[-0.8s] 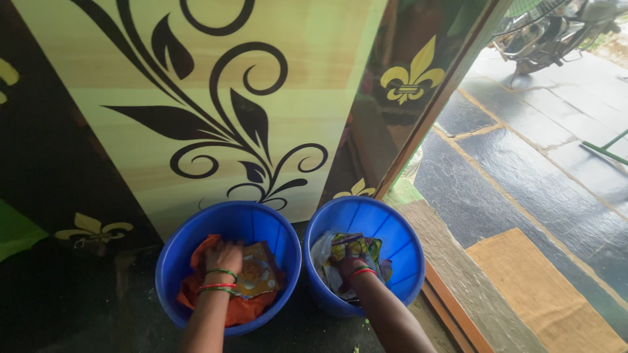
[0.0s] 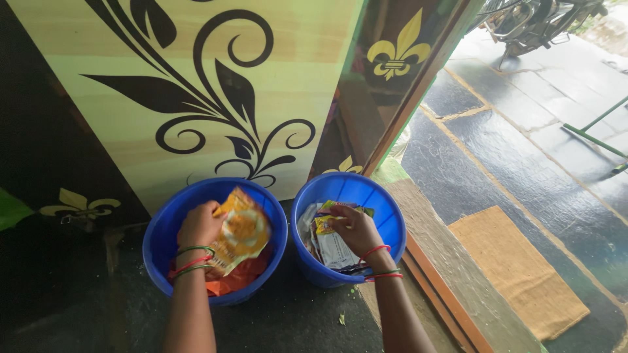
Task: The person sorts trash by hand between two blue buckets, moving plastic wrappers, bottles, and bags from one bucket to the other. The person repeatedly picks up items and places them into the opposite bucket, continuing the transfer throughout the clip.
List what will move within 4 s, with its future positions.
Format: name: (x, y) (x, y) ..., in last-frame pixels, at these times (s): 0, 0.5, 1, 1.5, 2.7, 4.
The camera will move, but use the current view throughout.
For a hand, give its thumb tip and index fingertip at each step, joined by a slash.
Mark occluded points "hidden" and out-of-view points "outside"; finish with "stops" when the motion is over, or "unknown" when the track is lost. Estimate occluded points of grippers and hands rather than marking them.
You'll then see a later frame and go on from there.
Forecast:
yellow-orange snack packet: (238, 230) (325, 209) (327, 237) (329, 241) (334, 248) hidden
orange plastic bag: (231, 276) (231, 276) (231, 276) (219, 258) (260, 197) (338, 225)
left hand: (226, 215)/(218, 211) (290, 196)/(292, 197) (218, 237)/(201, 221) (231, 240)/(228, 225) (234, 170)/(226, 167) (254, 192)/(246, 190)
right hand: (331, 223)/(333, 208) (346, 212)/(359, 202) (331, 257)/(327, 228) (324, 270)/(310, 261) (329, 210)/(323, 202) (352, 215)/(389, 186)

